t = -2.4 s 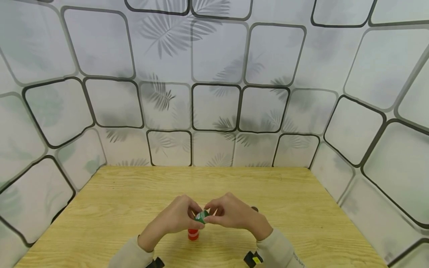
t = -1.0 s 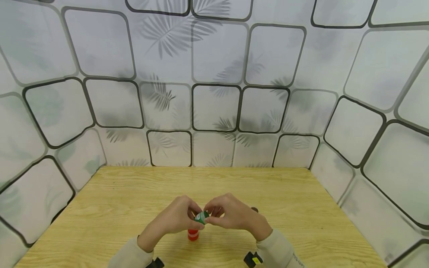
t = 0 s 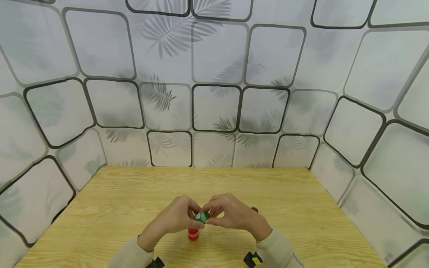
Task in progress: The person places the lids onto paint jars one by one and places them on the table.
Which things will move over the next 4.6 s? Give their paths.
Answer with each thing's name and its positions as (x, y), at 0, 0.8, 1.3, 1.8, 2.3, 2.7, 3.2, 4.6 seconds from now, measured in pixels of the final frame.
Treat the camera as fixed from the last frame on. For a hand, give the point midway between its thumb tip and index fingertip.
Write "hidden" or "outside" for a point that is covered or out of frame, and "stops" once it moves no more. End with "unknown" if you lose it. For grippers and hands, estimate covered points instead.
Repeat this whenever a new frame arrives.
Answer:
green paint jar: (200, 217) (201, 218) (200, 216) (199, 219) (197, 210) stops
green jar lid: (206, 215) (207, 215) (206, 214) (199, 215) (197, 205) stops
left hand: (205, 222) (206, 223) (206, 220) (203, 218) (198, 210) (197, 205) (198, 205) (233, 211)
right hand: (203, 218) (203, 219) (202, 216) (210, 207) (218, 203) (224, 200) (225, 200) (245, 201)

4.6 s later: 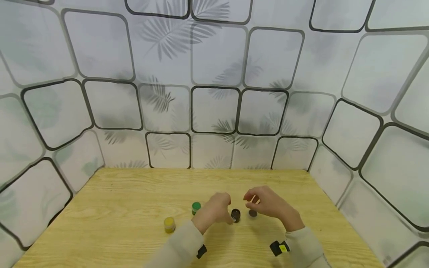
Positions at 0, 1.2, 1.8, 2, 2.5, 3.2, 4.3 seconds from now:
dark brown paint jar: (235, 216) (236, 216) (236, 213) (235, 212) (231, 209) (226, 211) (216, 211)
dark brown jar lid: (253, 213) (253, 213) (252, 213) (252, 213) (253, 212) (253, 211) (228, 205)
left hand: (231, 213) (234, 219) (236, 218) (235, 218) (232, 214) (228, 215) (218, 214)
right hand: (244, 203) (247, 209) (248, 210) (248, 211) (247, 213) (248, 215) (223, 208)

